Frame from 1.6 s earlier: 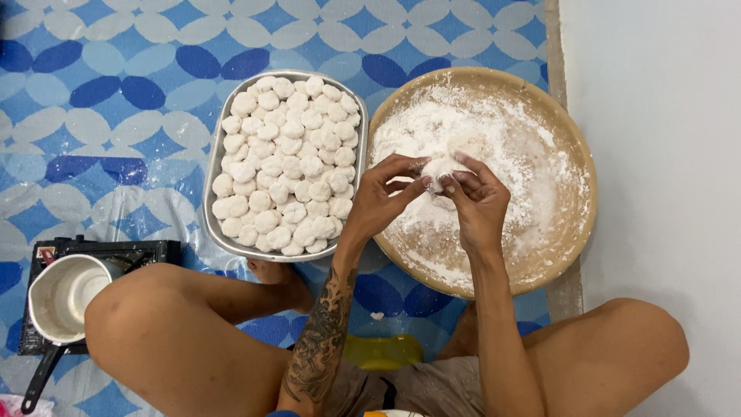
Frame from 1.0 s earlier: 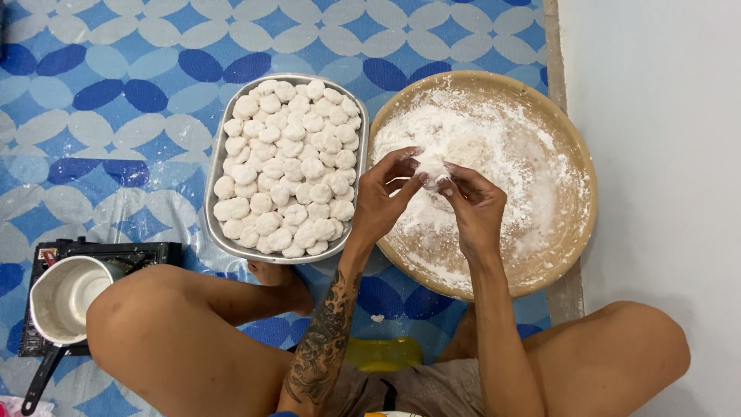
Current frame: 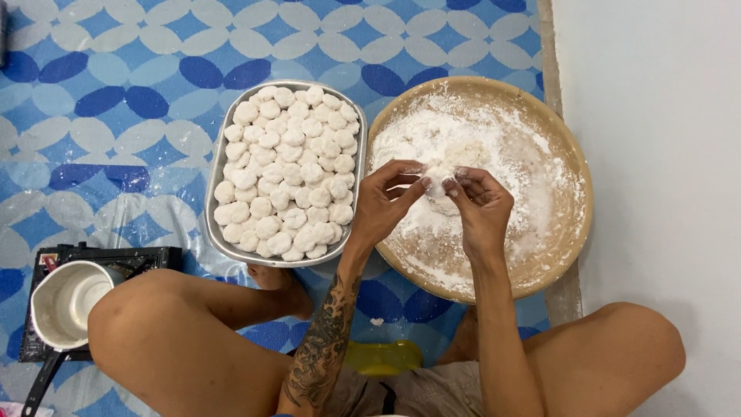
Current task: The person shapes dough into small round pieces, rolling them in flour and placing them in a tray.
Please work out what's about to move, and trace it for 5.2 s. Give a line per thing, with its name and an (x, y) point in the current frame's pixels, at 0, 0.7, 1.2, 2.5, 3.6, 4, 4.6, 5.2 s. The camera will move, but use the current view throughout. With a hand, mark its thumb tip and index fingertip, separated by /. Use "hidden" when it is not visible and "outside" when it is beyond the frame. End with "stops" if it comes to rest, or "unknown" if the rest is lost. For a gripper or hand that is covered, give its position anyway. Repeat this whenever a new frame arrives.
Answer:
right hand: (445, 182)/(456, 169) (437, 187)/(450, 171) (443, 184)/(458, 167) (435, 189)/(446, 169) (447, 181)/(459, 164) (438, 192)/(451, 171) (442, 186)/(451, 172) (434, 196)/(440, 173)

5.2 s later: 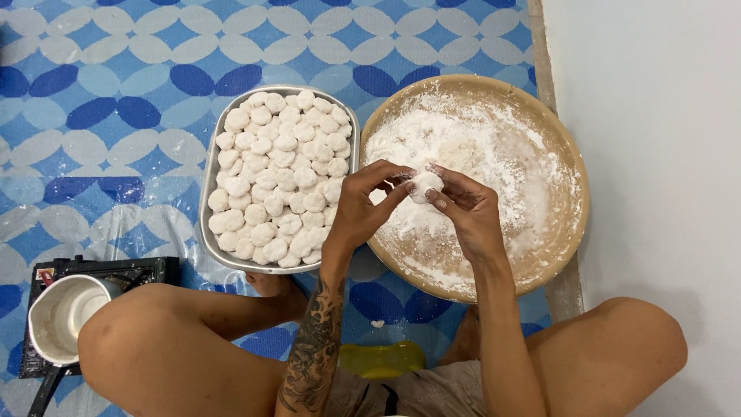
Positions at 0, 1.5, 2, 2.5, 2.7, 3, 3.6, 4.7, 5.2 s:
small round floured dough piece: (425, 185) (446, 178) (437, 184) (432, 183) (432, 182) (426, 185) (427, 193) (424, 183) (424, 174)
left hand: (412, 183)/(416, 169) (408, 178)/(392, 141) (425, 198)/(417, 164) (418, 187)/(418, 170) (410, 182)/(417, 173) (404, 179)/(419, 176) (423, 191)/(435, 174) (414, 192)/(419, 165) (413, 180)/(409, 162)
right hand: (427, 197)/(432, 173) (453, 182)/(457, 167) (436, 188)/(443, 169) (439, 196)/(444, 171) (439, 193)/(444, 171) (438, 191)/(436, 170) (436, 192)/(440, 174) (427, 200)/(442, 171) (429, 186)/(443, 159)

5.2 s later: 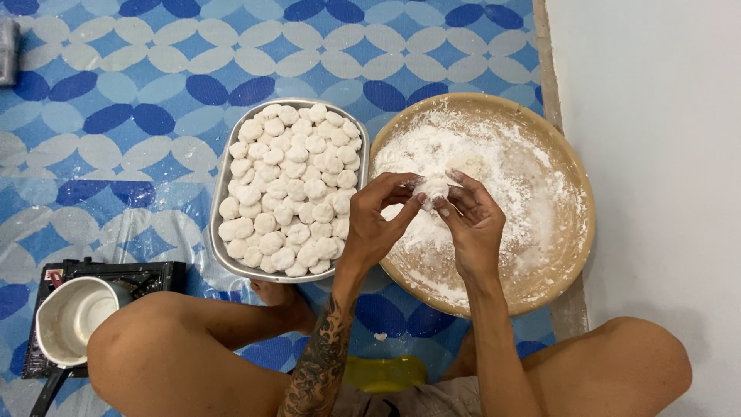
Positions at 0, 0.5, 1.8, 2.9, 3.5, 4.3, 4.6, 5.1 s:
small round floured dough piece: (433, 190) (434, 197) (442, 200) (450, 193) (442, 198) (443, 193) (429, 193) (393, 208)
left hand: (422, 196)/(420, 178) (424, 204)/(421, 178) (431, 210)/(428, 183) (437, 204)/(437, 188) (426, 202)/(427, 182) (428, 198)/(432, 187) (418, 199)/(414, 185) (382, 204)/(377, 186)
right hand: (437, 202)/(452, 176) (440, 203)/(448, 191) (446, 206)/(455, 188) (454, 204)/(468, 186) (454, 199)/(457, 190) (445, 202)/(458, 188) (427, 203)/(443, 178) (403, 217)/(401, 213)

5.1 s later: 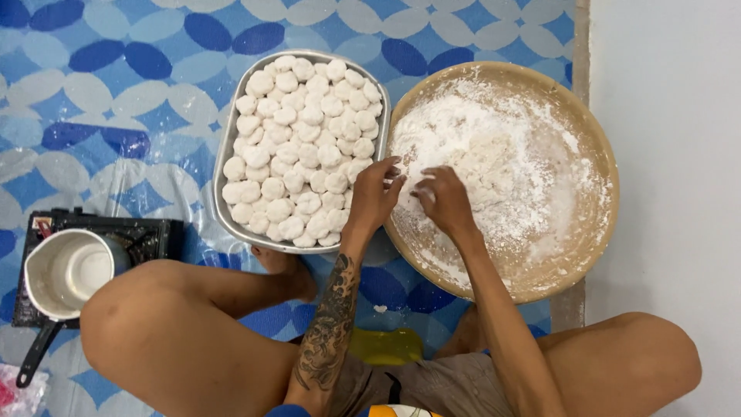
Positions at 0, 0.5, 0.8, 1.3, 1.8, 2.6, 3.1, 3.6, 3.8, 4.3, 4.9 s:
small round floured dough piece: (411, 182) (428, 177) (443, 167) (450, 166) (447, 164) (445, 163) (428, 167) (334, 154) (301, 148) (293, 134) (287, 138)
left hand: (403, 177)/(398, 158) (418, 184)/(420, 170) (430, 174)/(433, 159) (442, 177)/(440, 157) (440, 172)/(434, 147) (434, 162)/(436, 150) (422, 175)/(421, 149) (326, 163)/(322, 144) (288, 155)/(282, 143) (289, 144)/(271, 128) (451, 216)/(448, 190)
right hand: (419, 193)/(418, 188) (429, 187)/(435, 173) (454, 173)/(464, 164) (450, 177)/(466, 156) (457, 170)/(467, 159) (450, 169)/(466, 150) (435, 171)/(441, 158) (335, 158)/(344, 135) (303, 152)/(307, 132) (302, 144)/(302, 122) (479, 146)/(471, 128)

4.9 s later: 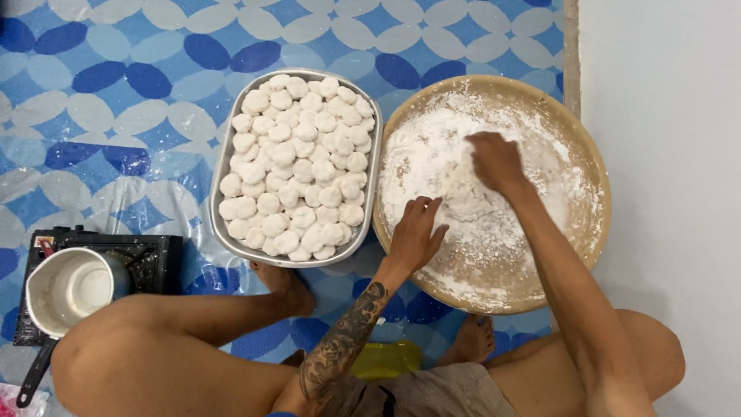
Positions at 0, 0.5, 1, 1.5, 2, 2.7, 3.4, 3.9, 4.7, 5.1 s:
small ragged lump of dough: hidden hidden hidden hidden hidden (498, 203) (503, 209) (505, 207) (524, 210) (488, 208)
left hand: (445, 227)/(440, 201) (461, 230)/(477, 194) (462, 230)/(476, 196) (463, 230)/(476, 197) (463, 225)/(475, 192) (468, 221)/(478, 198) (470, 222)/(476, 201) (470, 222)/(476, 200) (476, 223)/(477, 199) (443, 208)/(441, 179)
right hand: (472, 157)/(464, 140) (487, 163)/(494, 150) (484, 151)/(492, 141) (500, 157)/(499, 147) (500, 195)/(510, 190) (493, 196)/(510, 195) (506, 219)/(517, 211) (494, 221)/(513, 190) (531, 224)/(540, 208) (501, 220)/(502, 199)

